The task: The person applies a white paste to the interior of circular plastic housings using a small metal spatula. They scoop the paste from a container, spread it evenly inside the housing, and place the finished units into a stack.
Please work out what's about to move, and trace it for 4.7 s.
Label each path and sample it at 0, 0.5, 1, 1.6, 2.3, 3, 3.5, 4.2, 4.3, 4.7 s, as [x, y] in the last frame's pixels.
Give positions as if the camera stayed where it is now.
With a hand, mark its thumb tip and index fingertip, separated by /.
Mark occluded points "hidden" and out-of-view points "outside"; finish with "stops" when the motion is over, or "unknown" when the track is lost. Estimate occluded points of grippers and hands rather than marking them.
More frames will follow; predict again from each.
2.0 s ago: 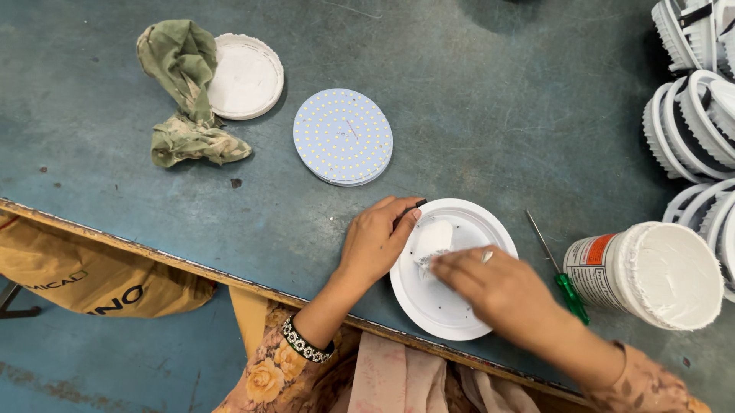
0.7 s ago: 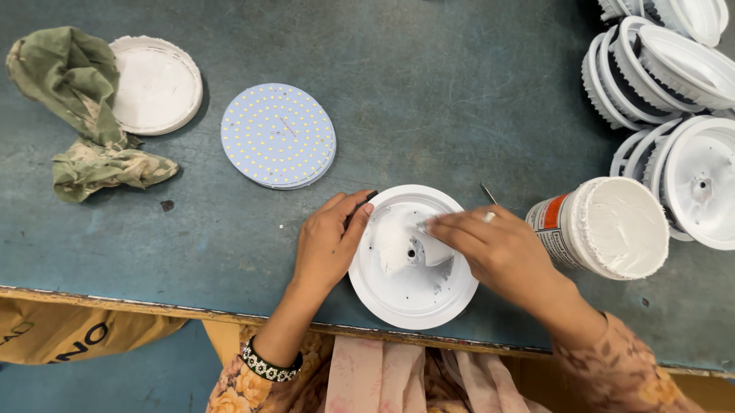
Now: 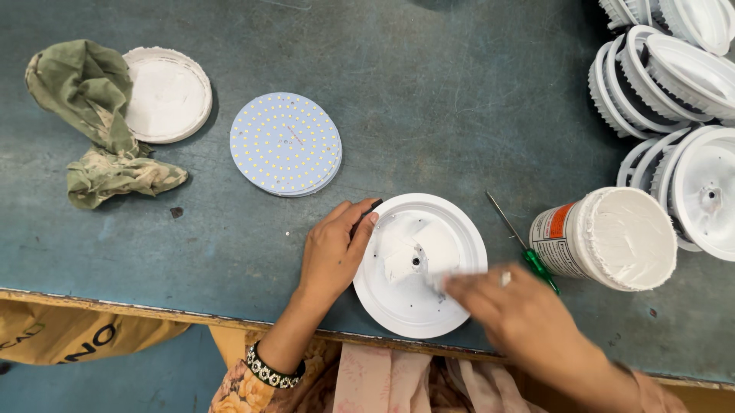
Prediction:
small metal spatula: [441, 282] [443, 271] [683, 241] [634, 235] [621, 232] [551, 212] [410, 229] [401, 228] [396, 228] [436, 273]
round white plastic housing: [418, 265] [421, 264] [393, 270] [395, 280] [392, 277] [406, 261] [406, 266] stops
left hand: [374, 214]/[374, 200] [376, 213]/[376, 199] [339, 293]/[333, 281] [359, 241]/[351, 227] [357, 242]/[350, 226] [372, 213]/[372, 203] [366, 225]/[370, 210] stops
right hand: [476, 300]/[444, 276] [473, 300]/[445, 280] [696, 249]/[703, 226] [631, 237]/[614, 231] [647, 243]/[633, 223] [576, 218]/[567, 206] [434, 254]/[414, 236] [430, 244]/[403, 233] [422, 242]/[396, 232] [461, 295]/[435, 281]

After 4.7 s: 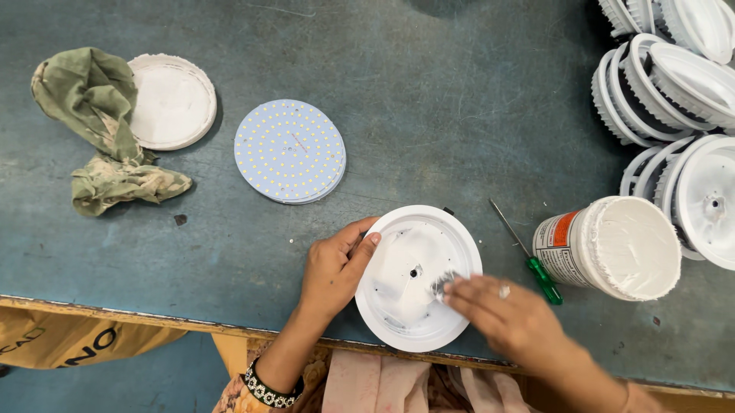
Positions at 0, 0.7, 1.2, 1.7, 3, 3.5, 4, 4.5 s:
small metal spatula: [446, 286] [430, 245] [445, 294] [423, 252] [429, 270] [425, 266] [513, 234] [465, 217]
round white plastic housing: [417, 278] [418, 275] [416, 273] [414, 272] [416, 234] [413, 233] [435, 221] [435, 221]
left hand: [377, 236]/[378, 220] [365, 246]/[363, 228] [363, 249]/[363, 226] [364, 246]/[365, 225] [387, 289]/[364, 271] [380, 286]/[358, 266] [384, 215]/[349, 158] [333, 196]/[317, 109]
right hand: [472, 308]/[445, 293] [454, 260]/[434, 247] [471, 310]/[447, 291] [455, 267]/[428, 255] [455, 290]/[437, 271] [444, 285]/[424, 266] [526, 237]/[515, 228] [478, 215]/[471, 204]

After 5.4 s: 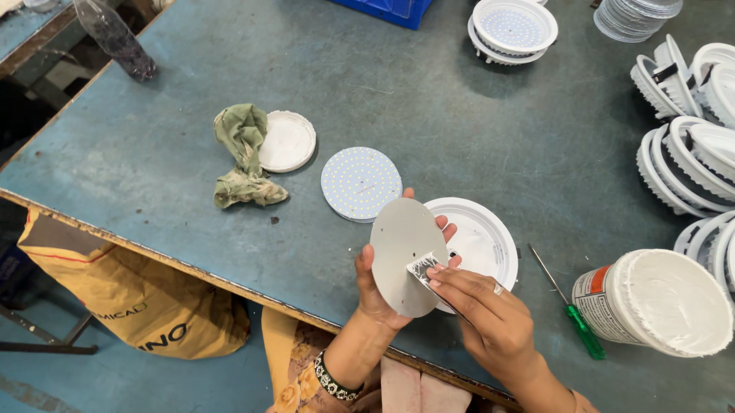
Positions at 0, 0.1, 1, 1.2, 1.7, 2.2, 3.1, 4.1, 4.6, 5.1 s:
small metal spatula: [427, 271] [427, 270] [468, 252] [452, 262] [481, 235] [530, 310] [713, 317] [707, 322] [729, 302] [614, 305]
round LED board: [409, 257] [409, 253] [428, 255] [425, 253] [457, 271] [431, 252] [417, 275] [365, 254] [504, 296] [518, 286]
left hand: [362, 246]/[407, 194] [363, 242]/[404, 193] [382, 242]/[432, 194] [384, 247]/[428, 193] [425, 264]/[459, 208] [400, 244]/[430, 188] [396, 232]/[431, 191] [315, 226]/[365, 178] [463, 253]/[520, 243] [467, 245]/[525, 227]
right hand: [454, 296]/[435, 277] [456, 297]/[436, 279] [496, 274]/[485, 251] [487, 287]/[469, 266] [506, 263]/[503, 241] [565, 327]/[558, 304] [714, 310]/[688, 307] [705, 317]/[678, 312] outside [665, 342]/[664, 323]

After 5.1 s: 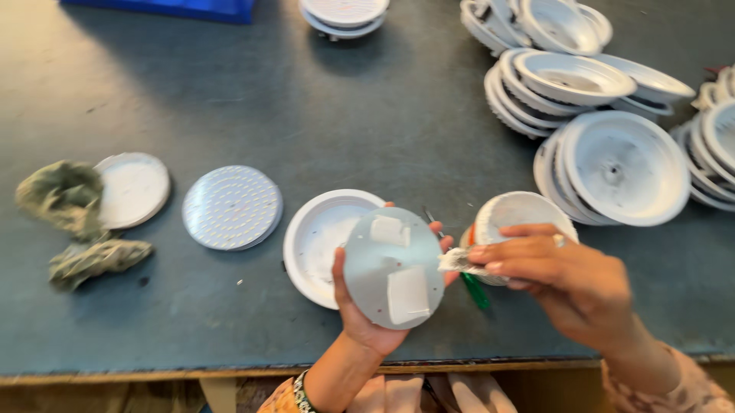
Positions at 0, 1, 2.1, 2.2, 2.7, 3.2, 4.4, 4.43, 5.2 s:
small metal spatula: [464, 260] [357, 239] [316, 252] [313, 263] [309, 254] [287, 298] [315, 331] [316, 322] [323, 254]
round LED board: [394, 267] [331, 283] [325, 283] [323, 283] [316, 284] [314, 272] [305, 278] [306, 277] [301, 287]
left hand: [332, 247]/[391, 207] [278, 307]/[320, 212] [299, 321]/[322, 217] [292, 316]/[319, 219] [273, 311]/[314, 219] [252, 285]/[300, 220] [237, 284]/[302, 216] [238, 283]/[303, 215] [228, 292]/[307, 217]
right hand: [510, 279]/[500, 265] [394, 263]/[377, 241] [349, 279]/[335, 261] [343, 292]/[326, 277] [343, 275]/[327, 260] [323, 328]/[299, 308] [358, 346]/[327, 332] [357, 337]/[330, 324] [360, 268]/[341, 260]

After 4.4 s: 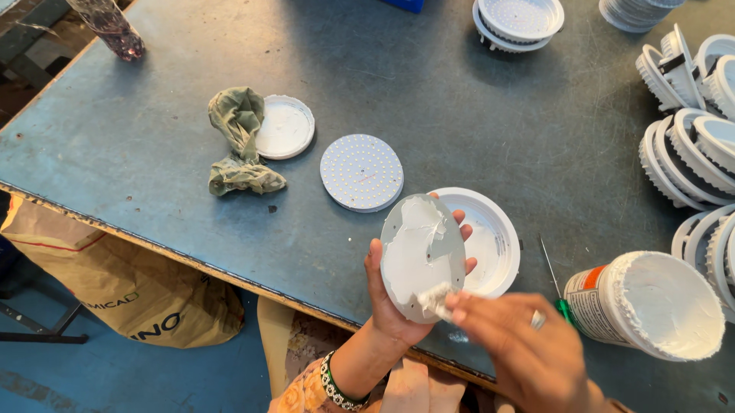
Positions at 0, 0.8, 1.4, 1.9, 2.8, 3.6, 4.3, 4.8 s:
small metal spatula: [438, 302] [456, 242] [443, 248] [443, 280] [450, 249] [471, 250] [468, 268] [446, 257]
round LED board: [423, 258] [421, 265] [411, 261] [403, 251] [408, 250] [416, 242] [416, 240] [427, 248]
left hand: [367, 241]/[431, 200] [363, 245]/[440, 204] [352, 238]/[427, 199] [349, 236]/[404, 188] [352, 227]/[417, 190] [360, 218]/[421, 180] [362, 221]/[426, 182] [381, 235]/[439, 186]
right hand: [471, 331]/[456, 308] [486, 268]/[476, 254] [474, 278]/[457, 269] [483, 302]/[465, 282] [484, 279]/[470, 263] [496, 272]/[491, 259] [495, 294]/[491, 277] [474, 279]/[462, 262]

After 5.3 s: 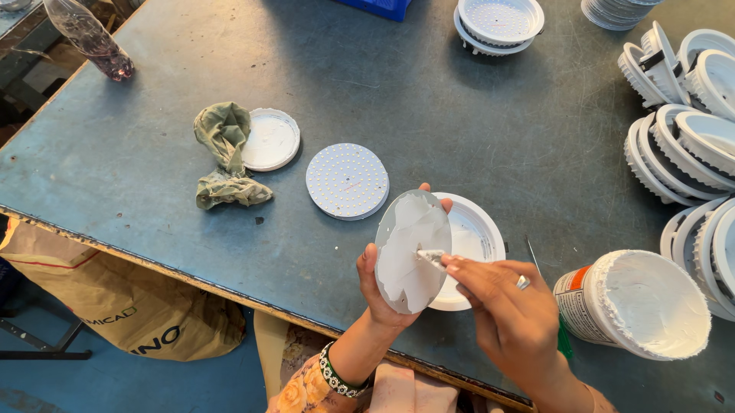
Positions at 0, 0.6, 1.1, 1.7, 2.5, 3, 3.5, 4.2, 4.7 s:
small metal spatula: [434, 258] [553, 277] [538, 302] [515, 308] [503, 300] [494, 300] [511, 304] [536, 301] [516, 300]
round white plastic housing: [457, 248] [457, 248] [457, 248] [454, 251] outside outside [514, 3] stops
round LED board: [412, 251] [418, 226] [452, 244] [445, 252] [501, 4] outside [512, 6] stops
stack of white housings: [686, 154] [686, 154] [686, 154] [686, 154] [686, 154] [686, 154] [711, 157] [578, 139] [562, 129]
left hand: [362, 244]/[421, 190] [397, 221]/[436, 170] [476, 291]/[470, 212] [422, 313]/[438, 289] [495, 33]/[496, 35] [519, 41]/[523, 20] [636, 154]/[613, 149] [502, 147]/[499, 134] [538, 128]/[547, 123]
right hand: [460, 280]/[457, 265] [573, 285]/[572, 277] [561, 315]/[561, 300] [542, 304]/[528, 294] [519, 289]/[506, 280] [519, 290]/[506, 277] [531, 302]/[523, 289] [564, 299]/[555, 290] [545, 299]/[528, 288]

